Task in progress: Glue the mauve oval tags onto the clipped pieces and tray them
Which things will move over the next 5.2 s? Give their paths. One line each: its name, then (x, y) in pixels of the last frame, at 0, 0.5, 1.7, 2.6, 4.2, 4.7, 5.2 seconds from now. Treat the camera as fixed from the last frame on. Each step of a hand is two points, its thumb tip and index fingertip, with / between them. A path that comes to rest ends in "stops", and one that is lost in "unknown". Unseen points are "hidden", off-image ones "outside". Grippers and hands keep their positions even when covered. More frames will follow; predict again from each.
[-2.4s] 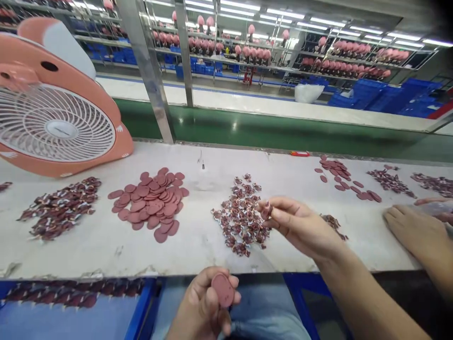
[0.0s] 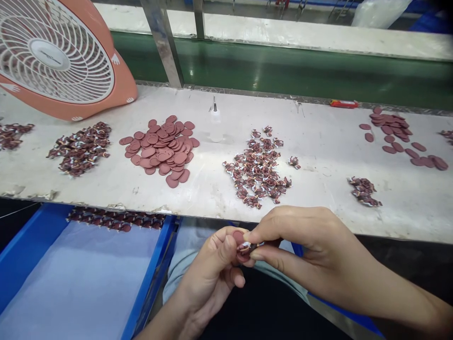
mauve oval tag: (240, 246) (238, 243) (234, 261) (228, 242) (129, 234) (131, 232) hidden
small brown and white clipped piece: (248, 247) (244, 247) (246, 287) (232, 242) (118, 242) (121, 240) hidden
left hand: (234, 235)/(243, 242) (231, 232)/(241, 242) (229, 274)/(240, 252) (215, 229)/(235, 242) (127, 234)/(124, 236) (130, 233)/(125, 234) (133, 224)/(128, 226)

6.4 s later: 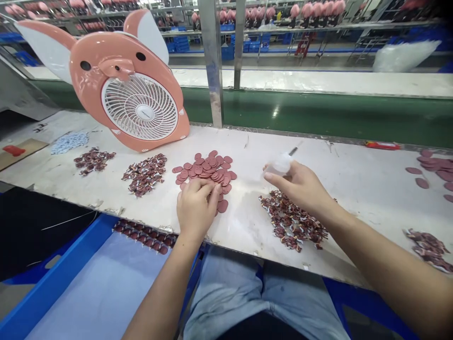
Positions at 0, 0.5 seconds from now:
clear needle-tip glue bottle: (280, 165) (308, 245)
left hand: (219, 188)/(219, 189) (285, 273)/(278, 247)
right hand: (265, 174)/(266, 171) (284, 247)/(285, 236)

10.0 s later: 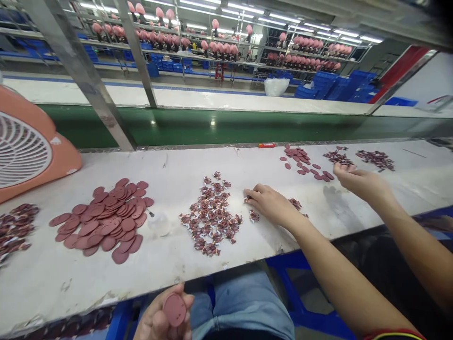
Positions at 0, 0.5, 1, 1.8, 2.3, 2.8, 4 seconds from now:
small brown and white clipped piece: (248, 197) (233, 237) (202, 305) (199, 318) (194, 325) stops
right hand: (246, 202)/(245, 196) (234, 239)/(230, 237) (209, 315)/(196, 314) (207, 323)/(197, 335) (203, 333)/outside (199, 333)/outside (200, 328)/outside

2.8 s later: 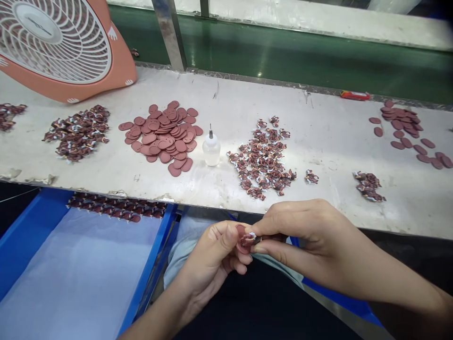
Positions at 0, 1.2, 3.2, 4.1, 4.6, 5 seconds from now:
mauve oval tag: (243, 238) (240, 235) (238, 248) (233, 229) (240, 215) (228, 207)
small brown and white clipped piece: (250, 238) (247, 239) (249, 272) (238, 228) (246, 219) (216, 217)
left hand: (240, 223)/(252, 239) (238, 222)/(247, 232) (238, 249)/(248, 241) (227, 211)/(239, 229) (218, 209)/(245, 220) (227, 223)/(221, 224)

